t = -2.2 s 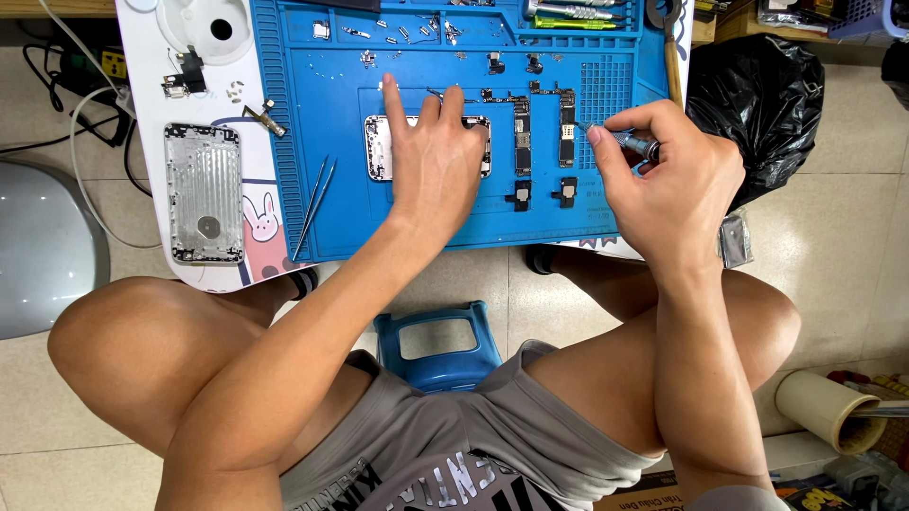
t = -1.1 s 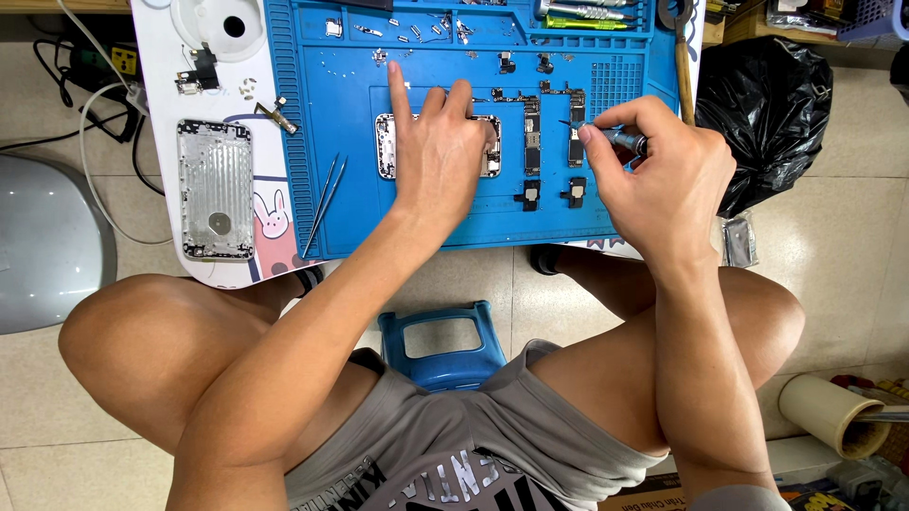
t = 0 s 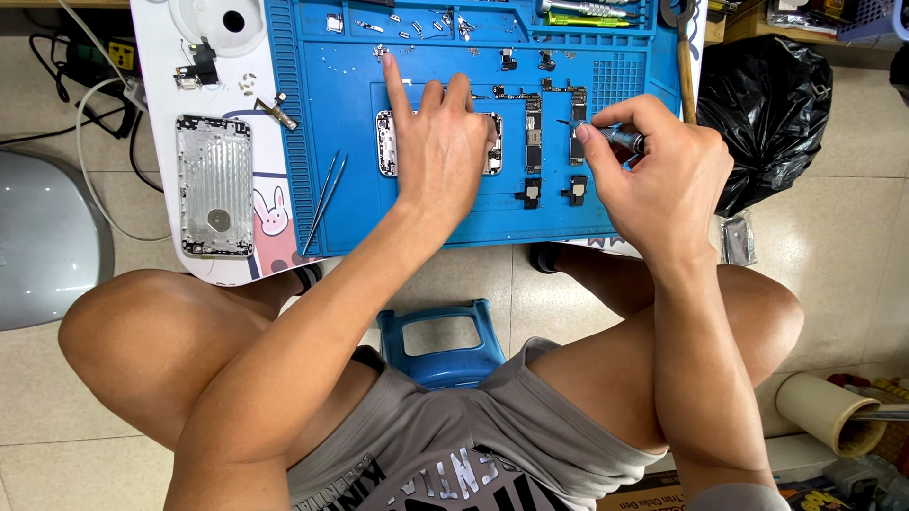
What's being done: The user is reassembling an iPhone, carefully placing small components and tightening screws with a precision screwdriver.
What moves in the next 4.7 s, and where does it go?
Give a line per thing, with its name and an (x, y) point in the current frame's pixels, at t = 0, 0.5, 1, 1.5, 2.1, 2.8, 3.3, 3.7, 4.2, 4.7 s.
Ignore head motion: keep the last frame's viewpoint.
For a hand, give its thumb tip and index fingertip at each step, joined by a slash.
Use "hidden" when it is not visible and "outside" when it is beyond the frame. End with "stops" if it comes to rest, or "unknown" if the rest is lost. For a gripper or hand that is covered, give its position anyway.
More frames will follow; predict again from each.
blue precision screwdriver: (621, 138) (629, 131) (627, 123) (712, 117) (604, 177) (598, 189) (559, 133) (529, 113) (526, 126) (505, 131)
small black loudspeaker module: (577, 189) (577, 189) (577, 189) (577, 189) (577, 189) (578, 213) (518, 144) (484, 122) (489, 136) (475, 131)
left hand: (477, 131)/(482, 137) (483, 146)/(487, 143) (482, 160)/(490, 149) (434, 153)/(447, 155) (449, 161)/(451, 157) (452, 167)/(451, 157) (477, 157)/(483, 136) (477, 132)/(483, 120) (467, 130)/(472, 121) (459, 148)/(457, 138)
right hand: (585, 124)/(599, 131) (596, 114)/(610, 119) (591, 109)/(605, 111) (687, 87)/(672, 132) (597, 202)/(586, 176) (584, 221)/(590, 203) (524, 148)/(509, 134) (501, 127)/(483, 101) (511, 142)/(507, 127) (494, 139)/(495, 122)

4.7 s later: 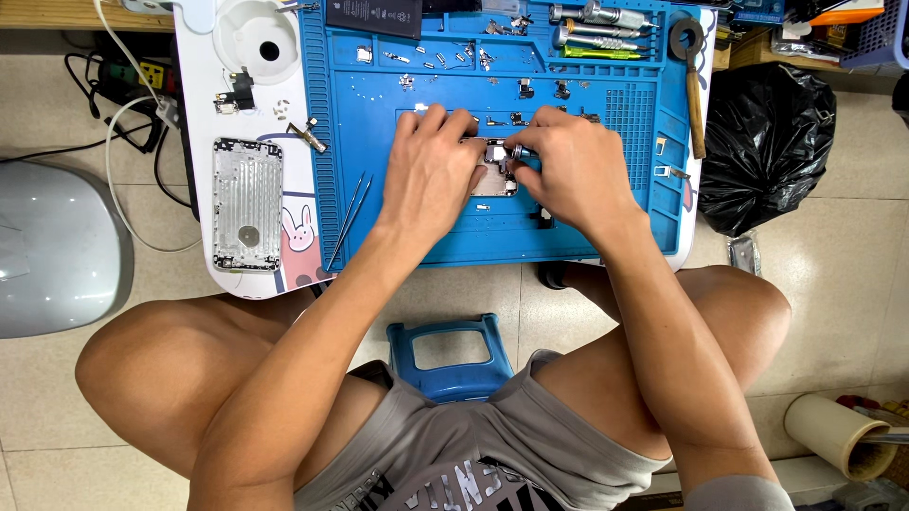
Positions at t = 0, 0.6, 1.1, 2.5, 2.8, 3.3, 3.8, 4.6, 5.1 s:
blue precision screwdriver: (524, 153) (532, 151) (530, 144) (529, 130) (529, 134) (634, 155) (732, 225) (778, 240) (783, 246)
left hand: (480, 168)/(478, 159) (486, 154)/(485, 158) (488, 153)/(485, 155) (502, 152)/(486, 140) (504, 154)/(496, 140) (488, 145)/(496, 149) (487, 145)/(496, 157) (581, 194)/(587, 197) (565, 195)/(576, 194)
right hand: (514, 161)/(515, 145) (520, 156)/(516, 136) (523, 147)/(515, 136) (521, 147)/(530, 142) (518, 147)/(517, 133) (608, 117)/(596, 92) (799, 198)/(685, 202) (804, 207)/(760, 223) (802, 209)/(761, 224)

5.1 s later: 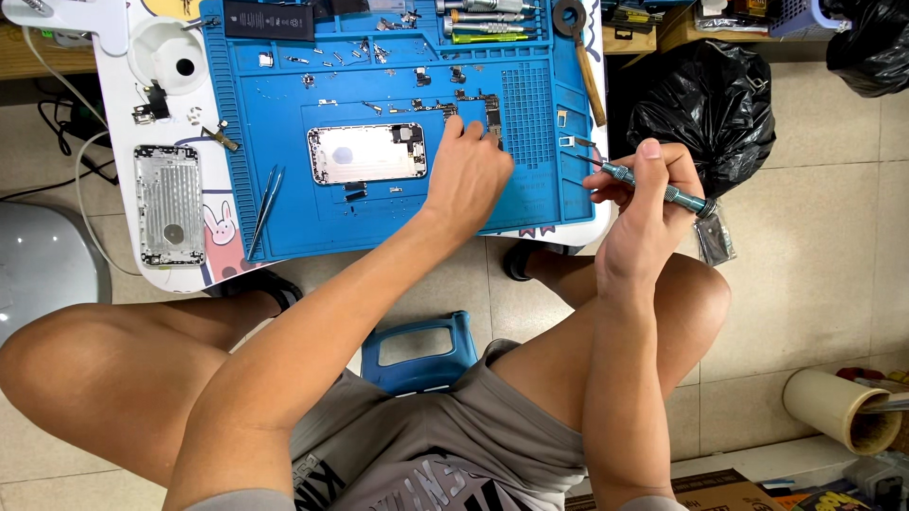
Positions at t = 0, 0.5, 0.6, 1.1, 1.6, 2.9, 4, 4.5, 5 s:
blue precision screwdriver: (648, 183) (625, 171) (612, 165) (457, 95) (431, 135) (426, 139) (427, 137) (432, 134) (436, 131)
left hand: (479, 172)/(488, 170) (498, 168)/(497, 171) (494, 158)/(492, 161) (363, 108)/(391, 119) (347, 130)/(373, 138) (355, 133)/(375, 140) (357, 135)/(376, 140) (349, 132)/(374, 134) (346, 134)/(371, 130)
right hand: (654, 145)/(628, 166) (632, 131)/(599, 147) (630, 125)/(587, 141) (400, 104)/(407, 85) (377, 134)/(382, 122) (370, 137)/(380, 133) (373, 131)/(381, 130) (377, 131)/(387, 130) (385, 126)/(390, 126)

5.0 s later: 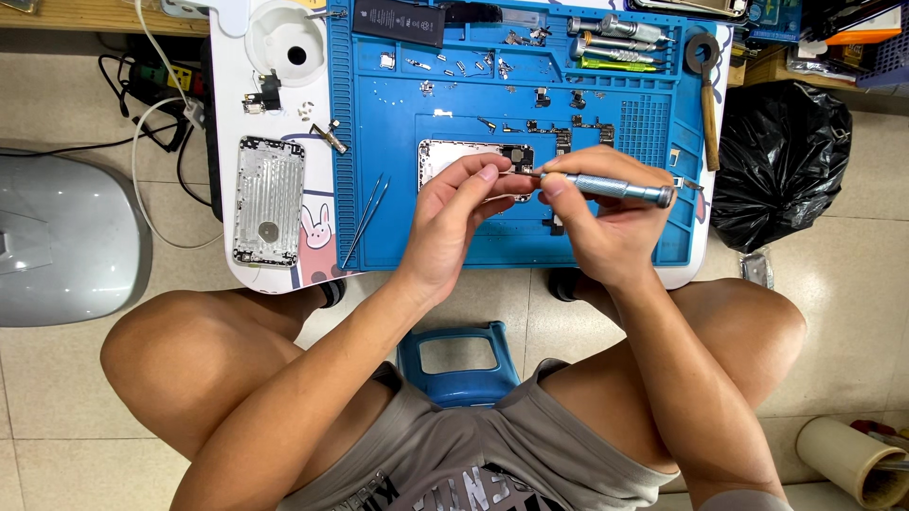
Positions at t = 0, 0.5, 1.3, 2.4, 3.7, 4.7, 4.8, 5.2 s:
blue precision screwdriver: (602, 186) (585, 141) (558, 143) (598, 140) (540, 204) (600, 147) (588, 144) (564, 149)
left hand: (491, 170)/(513, 166) (504, 207)/(499, 174) (518, 207)/(506, 160) (495, 152)/(494, 160) (488, 154)/(495, 167) (485, 155)/(515, 154) (489, 154)/(515, 156) (495, 153)/(510, 157)
right hand: (544, 172)/(547, 172) (549, 136)/(543, 142) (527, 139)/(534, 141) (562, 129)/(564, 135) (563, 176)/(539, 181) (601, 119)/(593, 137) (581, 121)/(577, 139) (543, 133)/(546, 151)

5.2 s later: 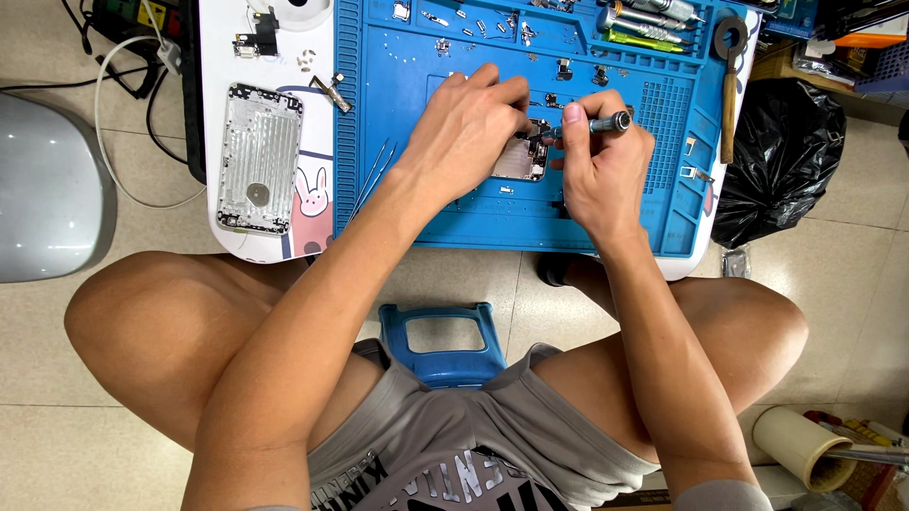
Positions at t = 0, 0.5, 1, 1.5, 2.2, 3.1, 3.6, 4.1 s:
blue precision screwdriver: (591, 126) (584, 128) (579, 129) (577, 130) (575, 131) (567, 131) (562, 125) (565, 114)
left hand: (510, 126)/(525, 131) (514, 126)/(517, 137) (512, 126)/(511, 138) (510, 126)/(514, 138) (511, 126)/(509, 138) (507, 125)/(508, 133) (505, 123)/(506, 134) (511, 122)/(513, 135)
right hand: (572, 106)/(570, 127) (565, 110)/(563, 128) (560, 111)/(561, 129) (560, 111)/(559, 128) (557, 112)/(559, 130) (538, 118)/(560, 128) (537, 108)/(560, 118) (543, 108)/(565, 110)

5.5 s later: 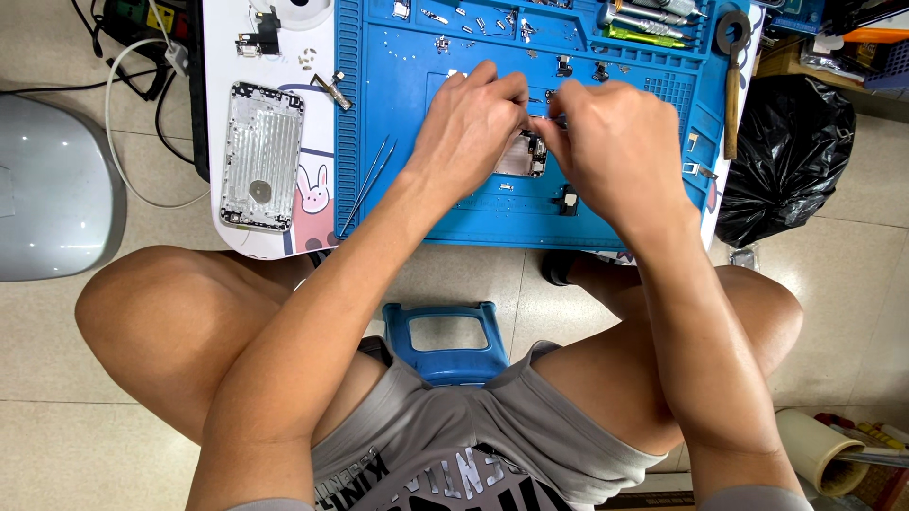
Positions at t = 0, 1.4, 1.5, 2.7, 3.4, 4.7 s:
right hand: (538, 123)/(567, 118) (543, 124)/(597, 133) (546, 132)/(585, 126) (548, 119)/(551, 84) (545, 121)/(564, 117) (530, 119)/(569, 126)

